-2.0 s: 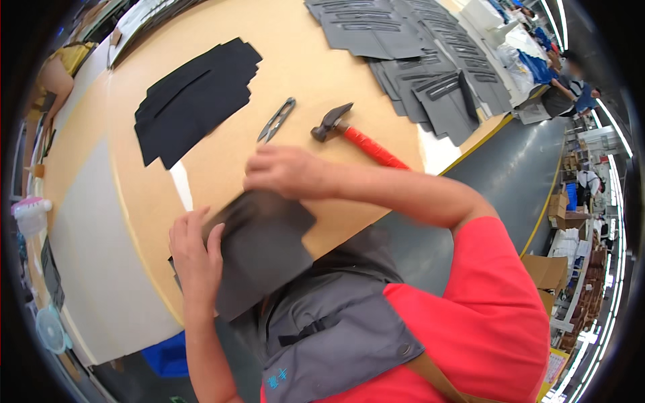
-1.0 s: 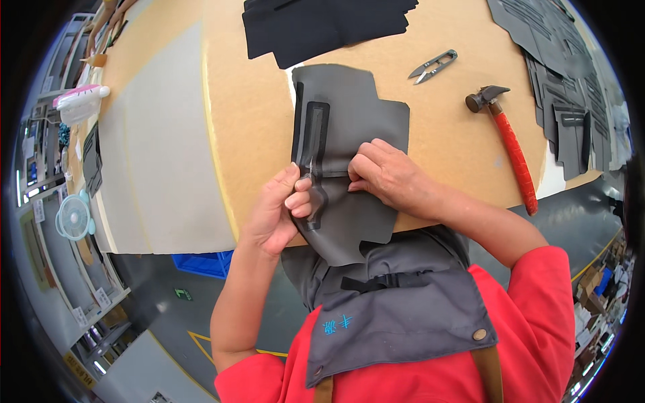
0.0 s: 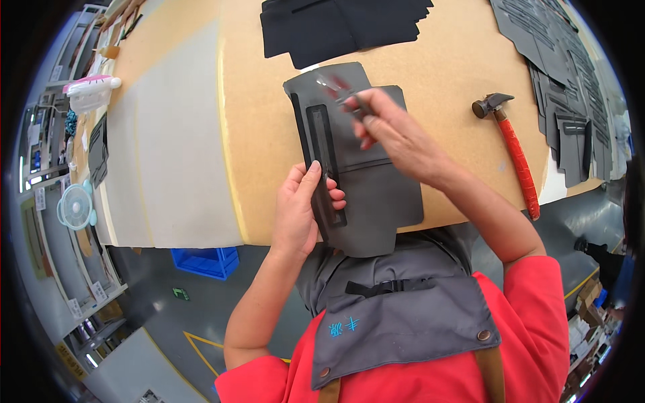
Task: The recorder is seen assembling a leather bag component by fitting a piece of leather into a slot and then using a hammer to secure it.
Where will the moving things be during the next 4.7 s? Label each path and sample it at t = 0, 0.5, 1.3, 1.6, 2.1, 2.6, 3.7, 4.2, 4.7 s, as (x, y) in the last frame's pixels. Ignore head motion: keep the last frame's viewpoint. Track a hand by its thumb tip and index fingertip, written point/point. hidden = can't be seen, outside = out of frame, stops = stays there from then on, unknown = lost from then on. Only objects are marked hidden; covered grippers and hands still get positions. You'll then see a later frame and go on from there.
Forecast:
metal thread snips: (346, 98) (361, 99) (354, 168) (349, 173) (355, 128) (366, 120) (334, 167) stops
left hand: (314, 160)/(321, 170) (318, 163)/(326, 168) (313, 169)/(321, 174) (319, 170)/(325, 174) (321, 162)/(325, 173) (298, 177)/(305, 182) (310, 173)/(318, 170) stops
right hand: (366, 115)/(351, 112) (351, 116)/(343, 129) (369, 184)/(353, 156) (367, 185)/(353, 162) (341, 134)/(354, 131) (344, 138)/(382, 134) (349, 169)/(341, 188) (350, 170)/(340, 189) (353, 171)/(334, 180)

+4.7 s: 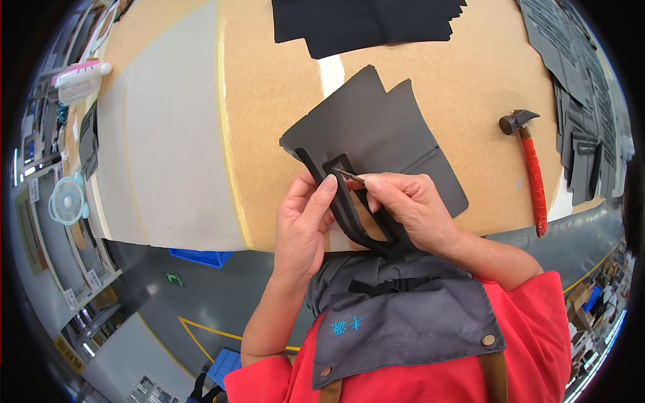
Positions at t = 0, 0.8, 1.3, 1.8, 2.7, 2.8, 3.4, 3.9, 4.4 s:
gray leather panel with a slot: (382, 159) (377, 160) (352, 160) (357, 158) (370, 159) (370, 161) (370, 161) (370, 163) (411, 153)
metal thread snips: (356, 179) (369, 176) (373, 142) (369, 163) (358, 205) (358, 205) (359, 208) (362, 208) (413, 221)
left hand: (325, 179)/(334, 177) (315, 173)/(320, 172) (294, 187)/(306, 196) (311, 202)/(317, 196) (328, 208)/(328, 199) (328, 209)/(328, 198) (336, 215)/(332, 202) (335, 211)/(332, 201) (371, 68)/(353, 52)
right hand: (371, 180)/(348, 186) (375, 180)/(363, 179) (350, 149)/(378, 150) (376, 139)/(358, 138) (376, 204)/(375, 220) (375, 202)/(376, 219) (374, 206)/(379, 219) (376, 208)/(381, 221) (403, 212)/(394, 212)

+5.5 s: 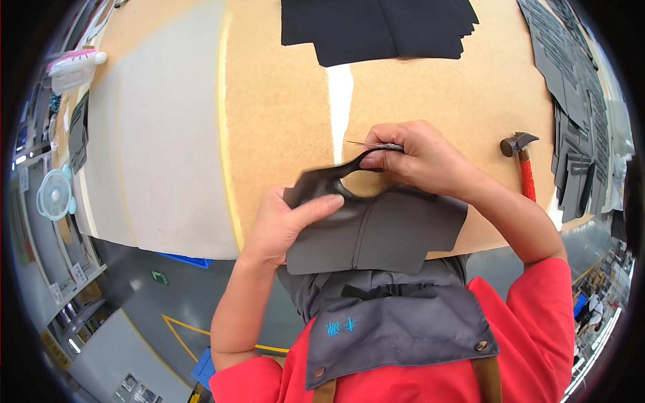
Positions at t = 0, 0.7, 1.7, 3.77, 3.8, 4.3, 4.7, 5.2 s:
gray leather panel with a slot: (371, 220) (367, 221) (367, 226) (391, 239) (391, 239) (391, 240) (385, 233) (381, 227)
metal thread snips: (381, 146) (367, 181) (368, 187) (383, 215) (383, 216) (380, 216) (426, 164) (447, 109)
left hand: (337, 193)/(330, 177) (343, 193)/(342, 181) (348, 202)/(348, 184) (352, 219)/(351, 209) (352, 220)/(351, 209) (351, 222)/(351, 210) (338, 209)/(336, 194) (329, 210)/(315, 193)
right hand: (363, 162)/(371, 163) (380, 183)/(372, 182) (379, 186)/(372, 186) (393, 216)/(390, 223) (393, 215)/(391, 223) (390, 217)/(390, 225) (424, 177)/(424, 164) (352, 193)/(350, 183)

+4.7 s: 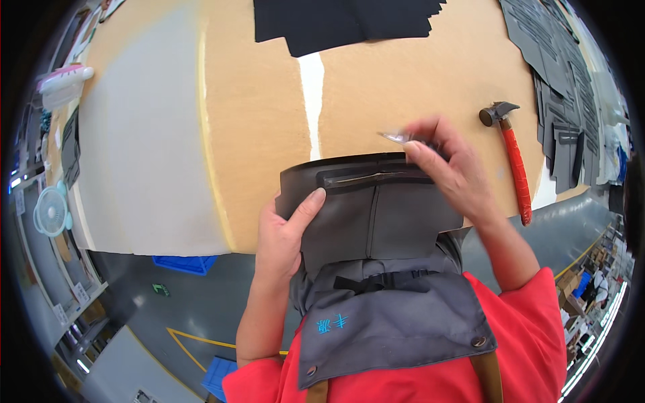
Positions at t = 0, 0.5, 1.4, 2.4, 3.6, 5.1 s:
gray leather panel with a slot: (371, 214) (366, 208) (366, 205) (362, 209) (362, 198) (358, 192)
metal thread snips: (405, 140) (420, 83) stops
left hand: (320, 192)/(318, 179) (312, 195)/(297, 179) (303, 176)/(299, 176) (294, 174)/(285, 171) (381, 168)/(376, 156) (370, 195)/(373, 190)
right hand: (403, 151)/(402, 139) (333, 176)/(332, 167) (335, 163)/(321, 138) (347, 188)/(338, 175) (419, 166)/(419, 156) (409, 155)/(417, 152)

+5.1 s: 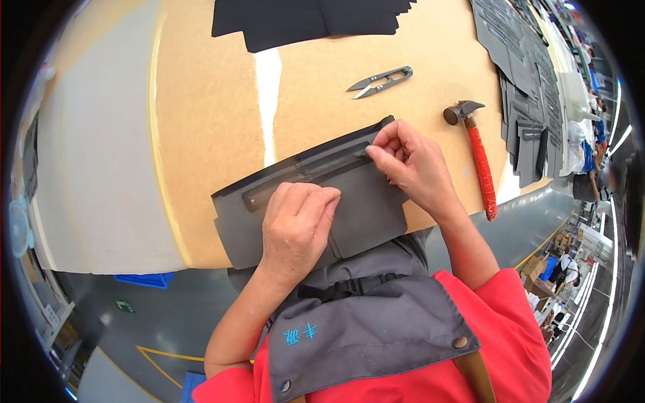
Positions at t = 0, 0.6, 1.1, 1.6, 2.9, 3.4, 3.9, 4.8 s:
gray leather panel with a slot: (317, 196) (316, 196) (316, 197) (316, 197) (327, 207) (317, 194) (328, 202) (327, 204)
right hand: (370, 155)/(379, 152) (370, 155)/(378, 153) (376, 151)/(384, 151) (376, 152)/(385, 153) (318, 160)/(323, 142) (325, 128)/(328, 109) (303, 172)/(309, 167) (307, 183)/(284, 174)

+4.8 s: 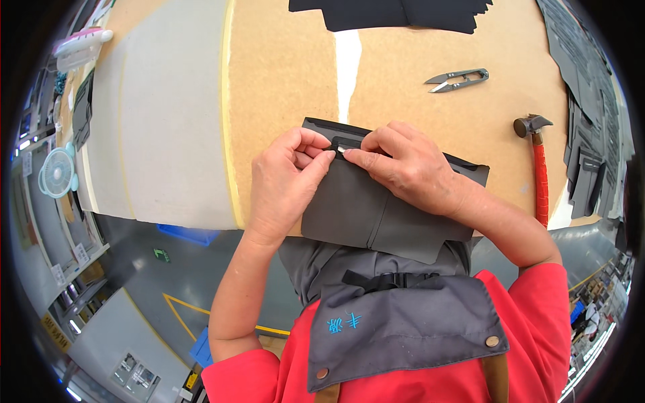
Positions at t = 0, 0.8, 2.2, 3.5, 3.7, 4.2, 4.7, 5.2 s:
gray leather panel with a slot: (388, 191) (385, 195) (386, 191) (385, 193) (386, 194) (386, 195) (385, 200) (385, 205)
left hand: (328, 153)/(322, 146) (330, 146)/(320, 146) (321, 172)/(347, 152) (326, 179)/(362, 161) (344, 189)/(369, 164) (354, 196)/(376, 168) (360, 201)/(385, 177) (366, 207)/(386, 182)
right hand: (372, 167)/(352, 154) (372, 174)/(352, 152) (398, 175)/(373, 160) (413, 182)/(393, 167) (414, 188)/(393, 168) (415, 180)/(405, 169) (421, 196)/(407, 176) (419, 200)/(405, 180)

